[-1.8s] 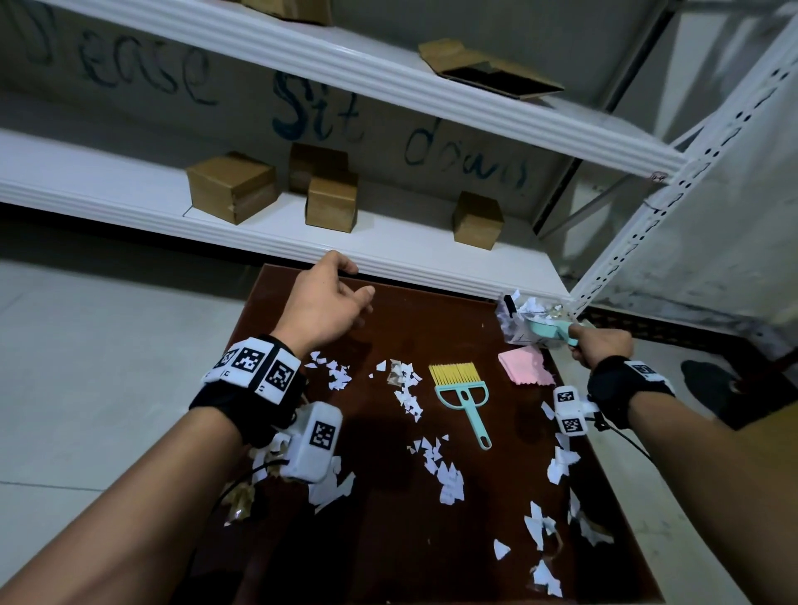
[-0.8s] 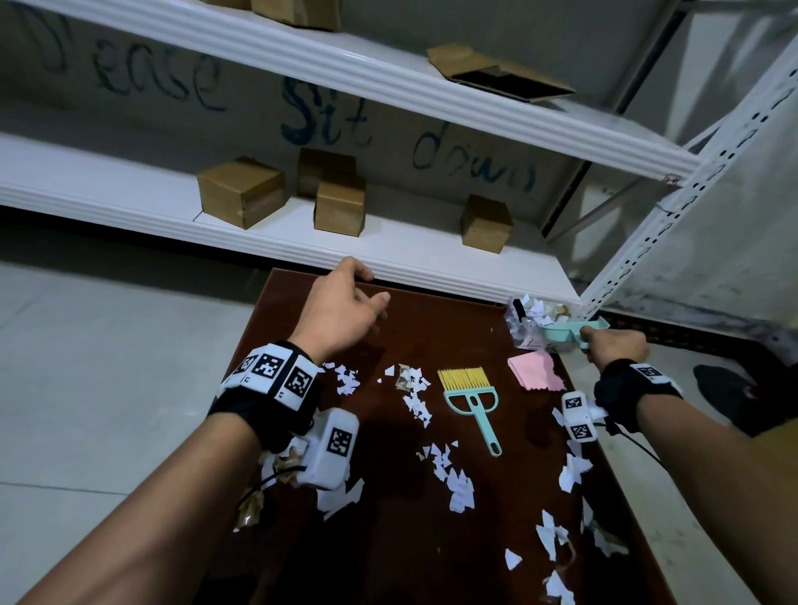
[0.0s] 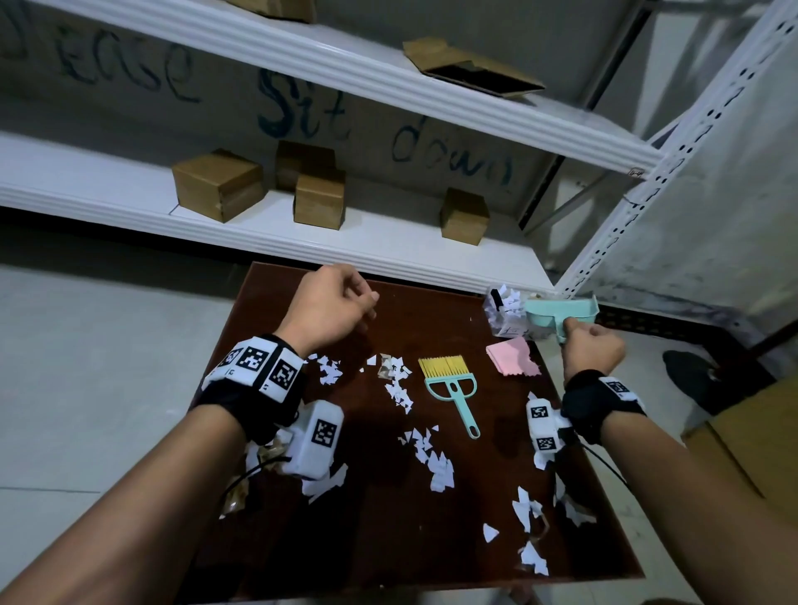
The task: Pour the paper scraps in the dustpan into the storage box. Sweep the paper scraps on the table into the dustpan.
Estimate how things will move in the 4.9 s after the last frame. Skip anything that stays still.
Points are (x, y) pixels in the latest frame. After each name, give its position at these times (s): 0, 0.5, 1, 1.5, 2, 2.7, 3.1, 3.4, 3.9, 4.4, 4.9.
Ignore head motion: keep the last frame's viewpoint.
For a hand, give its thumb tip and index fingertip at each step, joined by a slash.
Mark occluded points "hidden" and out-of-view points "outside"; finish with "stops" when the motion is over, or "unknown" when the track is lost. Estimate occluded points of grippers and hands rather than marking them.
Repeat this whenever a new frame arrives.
teal plastic dustpan: (561, 311) (517, 303) (407, 299) (368, 272) (342, 253) (246, 204) (232, 209) (244, 217) (258, 222) (298, 232) (315, 240)
teal hand brush with yellow bristles: (450, 384) (450, 384) (450, 384) (450, 384) (445, 383) (428, 336) (277, 397) (221, 472) (295, 439) (399, 408) (358, 474)
pile of paper scraps: (415, 422) (415, 422) (415, 422) (415, 422) (415, 422) (415, 422) (415, 422) (415, 422) (295, 393) (361, 381) (368, 378)
left hand: (374, 293)/(369, 299) (381, 296)/(379, 310) (418, 332)/(408, 346) (369, 310)/(360, 314) (339, 286)/(334, 291) (245, 237)/(246, 244) (233, 244)/(231, 251) (240, 250)/(238, 257) (254, 254)/(251, 262) (292, 267)/(287, 270) (306, 274)/(303, 280)
right hand: (563, 324)/(563, 334) (528, 326)/(526, 326) (408, 339)/(413, 343) (431, 359)/(438, 362) (452, 417)/(470, 404) (458, 327)/(456, 322) (330, 361)/(328, 363) (269, 411)/(271, 414) (327, 401)/(325, 405) (424, 370)/(421, 379) (376, 425)/(378, 429)

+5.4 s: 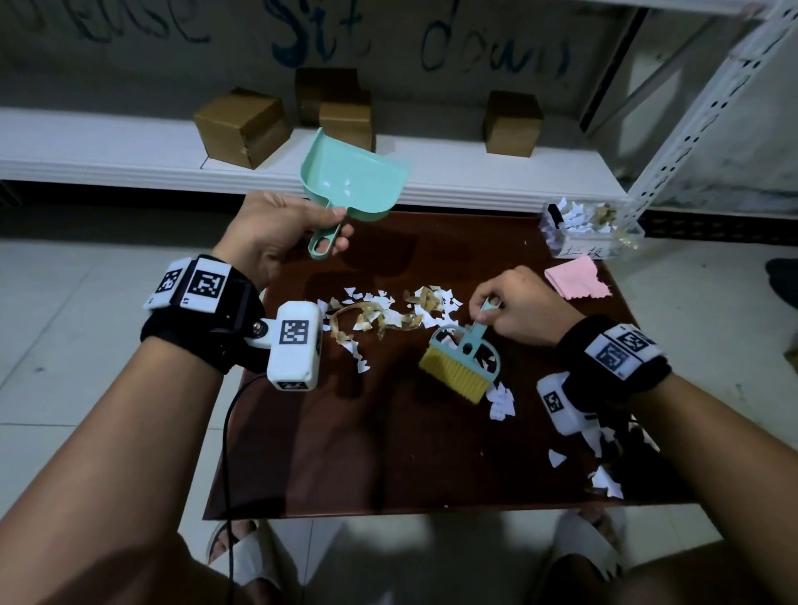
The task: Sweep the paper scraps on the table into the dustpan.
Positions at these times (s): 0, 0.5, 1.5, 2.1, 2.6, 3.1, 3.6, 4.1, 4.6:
teal plastic dustpan: (352, 178) (371, 202) (394, 211) (398, 214) (405, 219) (407, 218) (414, 214) (419, 248) (436, 291)
teal hand brush with yellow bristles: (464, 357) (549, 297) (588, 320) (609, 293) (632, 370) (618, 322) (637, 342) (577, 285) (504, 274)
pile of paper scraps: (421, 312) (486, 343) stops
left hand: (343, 219)/(341, 224) (353, 240)/(349, 246) (373, 249)/(369, 254) (377, 251)/(372, 255) (383, 254)/(377, 258) (385, 253)/(379, 258) (389, 252)/(384, 255) (390, 282)/(381, 285) (405, 322)/(395, 323)
right hand: (485, 317)/(480, 327) (585, 259)/(581, 265) (584, 286)/(590, 295) (632, 261)/(630, 270) (605, 324)/(620, 330) (635, 286)/(638, 294) (677, 311)/(672, 312) (633, 260)/(631, 258) (564, 252)/(557, 251)

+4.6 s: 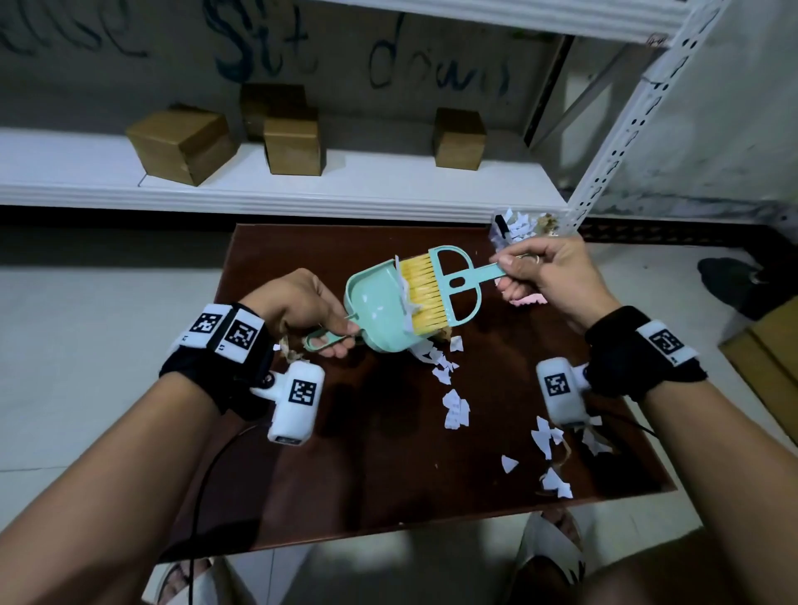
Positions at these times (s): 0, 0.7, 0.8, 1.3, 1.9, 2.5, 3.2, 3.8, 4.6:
teal hand brush with yellow bristles: (448, 286) (431, 273) (422, 267) (439, 263) (439, 254) (467, 272) (463, 293) (558, 309) (611, 377)
left hand: (352, 339)/(343, 339) (350, 333)/(344, 334) (352, 332)/(346, 334) (353, 327)/(347, 330) (352, 325)/(345, 330) (345, 322)/(342, 326) (352, 324)/(347, 328) (329, 322)/(323, 329) (333, 325)/(326, 331)
right hand: (503, 263)/(497, 261) (490, 258)/(485, 239) (487, 260)/(483, 240) (500, 258)/(493, 243) (500, 246)/(496, 236) (520, 240)/(514, 242) (498, 256)/(495, 257) (580, 263)/(585, 265) (634, 347)/(630, 356)

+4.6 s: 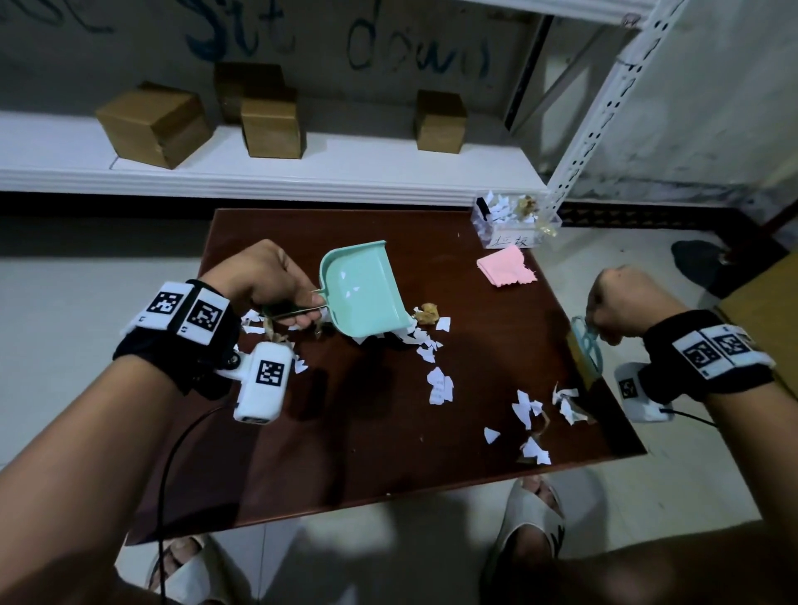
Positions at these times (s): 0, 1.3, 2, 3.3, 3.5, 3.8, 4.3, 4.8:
teal plastic dustpan: (362, 291) (354, 288) (354, 290) (338, 276) (333, 287) (316, 310) (333, 313) (355, 318)
teal hand brush with yellow bristles: (586, 349) (533, 394) (464, 377) (461, 288) (464, 280) (440, 270) (400, 268) (381, 288)
pile of paper scraps: (424, 339) (424, 339) (425, 348) (394, 306) (394, 306) (394, 306) (384, 303) (361, 309)
left hand: (316, 305)/(310, 311) (311, 301)/(306, 309) (313, 302)/(308, 309) (309, 268)/(301, 283) (304, 274)/(292, 288) (297, 289)/(285, 302) (312, 305)/(292, 320) (315, 329)/(313, 334)
right hand: (607, 321)/(603, 328) (508, 357)/(531, 355) (440, 344)/(461, 347) (463, 249)/(470, 261) (471, 242)/(478, 246) (446, 254)/(454, 262) (402, 262)/(416, 280) (389, 260)/(404, 284)

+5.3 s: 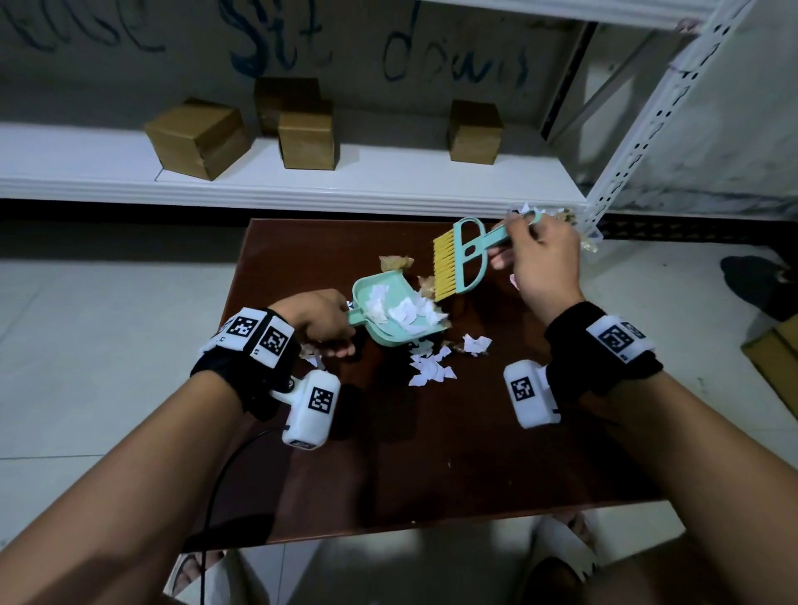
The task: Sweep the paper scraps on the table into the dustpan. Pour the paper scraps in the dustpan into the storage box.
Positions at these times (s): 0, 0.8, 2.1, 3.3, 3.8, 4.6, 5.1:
teal plastic dustpan: (394, 309) (374, 339) (399, 306) (425, 258) (440, 256) (463, 275) (513, 260)
teal hand brush with yellow bristles: (465, 256) (460, 285) (471, 250) (472, 415) stops
pile of paper scraps: (404, 309) (415, 335) (402, 307) (429, 259) (443, 257) (472, 277) (520, 258)
left hand: (347, 328)/(346, 335) (325, 360)/(324, 364) (362, 336)/(362, 340) (407, 309)/(407, 305) (427, 314)/(419, 300) (438, 319)/(418, 325) (379, 248)/(367, 247)
right hand: (515, 215)/(499, 239) (465, 278)/(463, 276) (526, 214)/(510, 225) (461, 317)/(456, 332) (423, 295)/(413, 308) (459, 310)/(460, 312) (508, 290)/(509, 293)

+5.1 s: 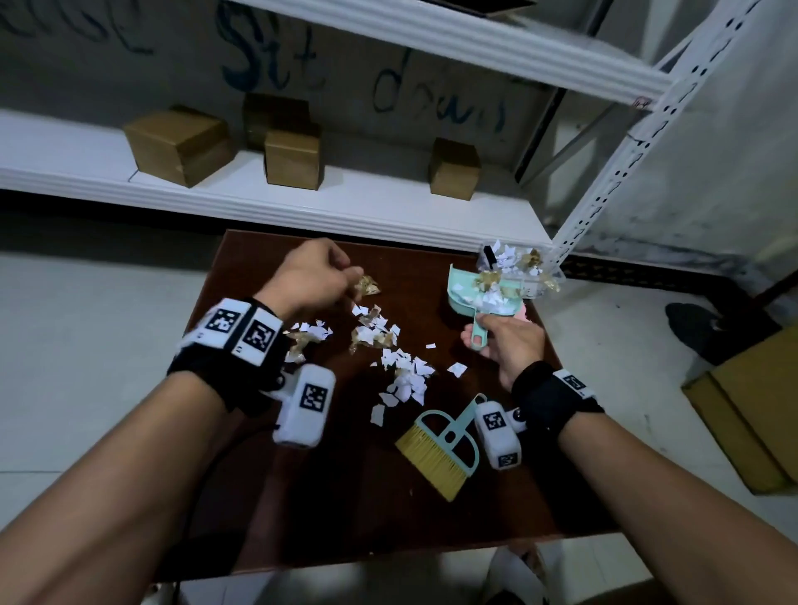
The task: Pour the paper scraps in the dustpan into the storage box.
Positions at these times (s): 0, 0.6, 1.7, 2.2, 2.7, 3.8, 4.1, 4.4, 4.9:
teal plastic dustpan: (484, 293) (524, 268) (525, 271) (528, 271) (522, 274) (532, 266) (558, 270) (573, 266) (572, 238)
pile of paper scraps: (491, 293) (520, 255) (518, 258) (519, 259) (513, 259) stops
left hand: (358, 272)/(346, 270) (300, 219)/(289, 213) (318, 228)/(304, 225) (327, 232)/(311, 229) (331, 238)/(313, 233) (343, 250)/(328, 247) (348, 252)/(333, 249) stops
right hand: (478, 322)/(479, 325) (524, 280)/(531, 280) (542, 276)/(547, 280) (547, 277)/(554, 282) (546, 278)/(548, 282) (554, 268)/(557, 275) (569, 268)/(576, 274) (576, 266)/(582, 274) (579, 247)/(583, 252)

